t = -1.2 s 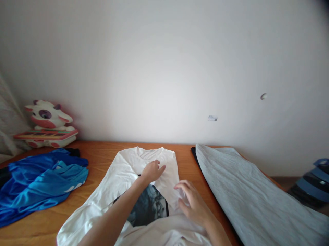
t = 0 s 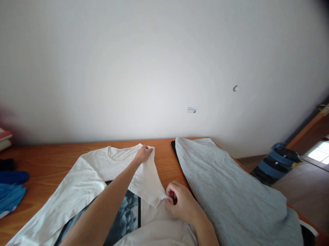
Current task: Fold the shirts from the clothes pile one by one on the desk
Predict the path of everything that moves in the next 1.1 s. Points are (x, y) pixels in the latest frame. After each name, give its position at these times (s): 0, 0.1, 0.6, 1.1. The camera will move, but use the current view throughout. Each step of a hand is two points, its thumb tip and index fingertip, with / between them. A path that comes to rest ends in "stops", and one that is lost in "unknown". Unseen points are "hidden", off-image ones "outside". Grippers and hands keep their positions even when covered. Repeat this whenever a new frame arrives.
left hand: (153, 148)/(150, 150) (153, 149)/(150, 149) (147, 157)/(147, 156) (152, 151)/(152, 148)
right hand: (170, 202)/(169, 199) (172, 202)/(170, 199) (162, 202)/(156, 199) (160, 200)/(155, 196)

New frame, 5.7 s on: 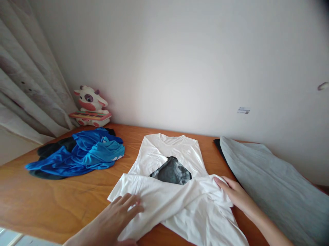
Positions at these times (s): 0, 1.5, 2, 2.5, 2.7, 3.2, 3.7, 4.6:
white T-shirt with dark print: (172, 186) (176, 150) (175, 150) (174, 150) (174, 150) (174, 150) (170, 155) (171, 172)
left hand: (135, 238)/(145, 212) (144, 158)/(137, 157) (146, 146)/(142, 145) (147, 142)/(145, 145) (145, 141)/(143, 144) (145, 135)/(144, 136) (128, 146)/(128, 146) (123, 157)/(123, 156)

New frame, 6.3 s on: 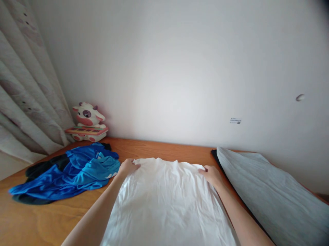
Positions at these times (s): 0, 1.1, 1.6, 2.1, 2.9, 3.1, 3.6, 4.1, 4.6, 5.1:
white T-shirt with dark print: (167, 204) (166, 206) (164, 210) (169, 201) (165, 207) (165, 209) (164, 205) (165, 198) stops
left hand: (139, 164)/(136, 164) (139, 152)/(137, 150) (139, 161)/(137, 167) (155, 157)/(153, 158) (125, 198)/(124, 187) (121, 192)/(123, 182) (113, 195)/(123, 191) (135, 149)/(130, 148) (136, 148)/(137, 144) (166, 163)/(168, 154)
right hand: (198, 166)/(202, 171) (209, 162)/(209, 164) (209, 184)/(209, 189) (186, 161)/(187, 164) (213, 219)/(217, 212) (222, 227)/(232, 224) (227, 225)/(220, 219) (207, 159)/(207, 163) (200, 155)/(204, 156) (173, 154)/(171, 153)

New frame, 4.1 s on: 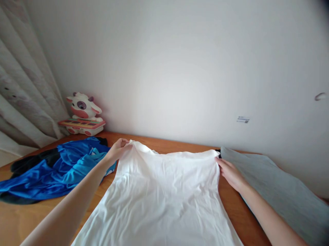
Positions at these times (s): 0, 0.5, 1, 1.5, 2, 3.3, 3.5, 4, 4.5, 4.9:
white T-shirt with dark print: (164, 202) (164, 198) (164, 198) (164, 198) (164, 198) (164, 198) (164, 198) (165, 195) (179, 208) (196, 205)
left hand: (133, 146)/(128, 144) (134, 145)/(135, 141) (167, 162)/(168, 152) (157, 163)/(154, 155) (150, 160)/(147, 154) (151, 164)/(150, 158) (149, 162)/(150, 159) (145, 158)/(140, 158) unknown
right hand: (213, 161)/(212, 164) (203, 155)/(208, 156) (175, 153)/(173, 151) (183, 163)/(186, 157) (192, 164)/(195, 158) (196, 173)/(200, 166) (197, 174)/(201, 167) (199, 176)/(205, 173) (223, 192)/(222, 194) (244, 207)/(245, 216)

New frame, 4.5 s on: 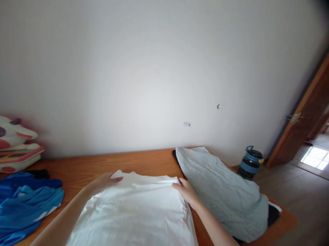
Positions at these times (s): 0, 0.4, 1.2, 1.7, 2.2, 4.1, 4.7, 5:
white T-shirt with dark print: (138, 212) (149, 200) (213, 177) (211, 179) (215, 167) (195, 174) stops
blue printed sports shirt: (27, 205) (27, 205) (27, 205) (27, 205) (27, 205) (27, 205) (27, 205) outside
right hand: (172, 183)/(173, 185) (181, 187)/(184, 194) (246, 176)/(247, 182) (245, 178)/(242, 178) (246, 172)/(245, 173) (184, 187)/(185, 180) (126, 193)/(128, 187) (129, 190)/(131, 187)

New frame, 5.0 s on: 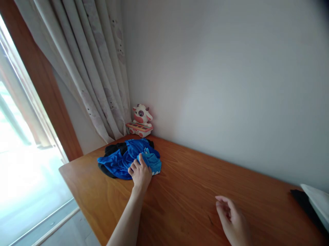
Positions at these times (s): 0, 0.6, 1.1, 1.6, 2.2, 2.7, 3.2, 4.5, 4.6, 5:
blue printed sports shirt: (131, 159) (171, 182) (197, 191) (209, 211) (227, 223) (231, 226) (228, 219) (227, 209) stops
left hand: (147, 165)/(140, 154) (206, 209)/(215, 200) (186, 190)/(185, 187) (208, 202)/(206, 191) (176, 168)/(175, 174) (192, 177)/(190, 178) (186, 174)/(182, 173) (185, 174)/(179, 165) (190, 182)/(183, 166) (196, 183)/(193, 182)
right hand: (218, 201)/(217, 198) (220, 203)/(218, 198) (248, 206)/(259, 204) (229, 210)/(235, 203) (297, 226)/(293, 219) (264, 217)/(268, 205) outside/(227, 233) unknown

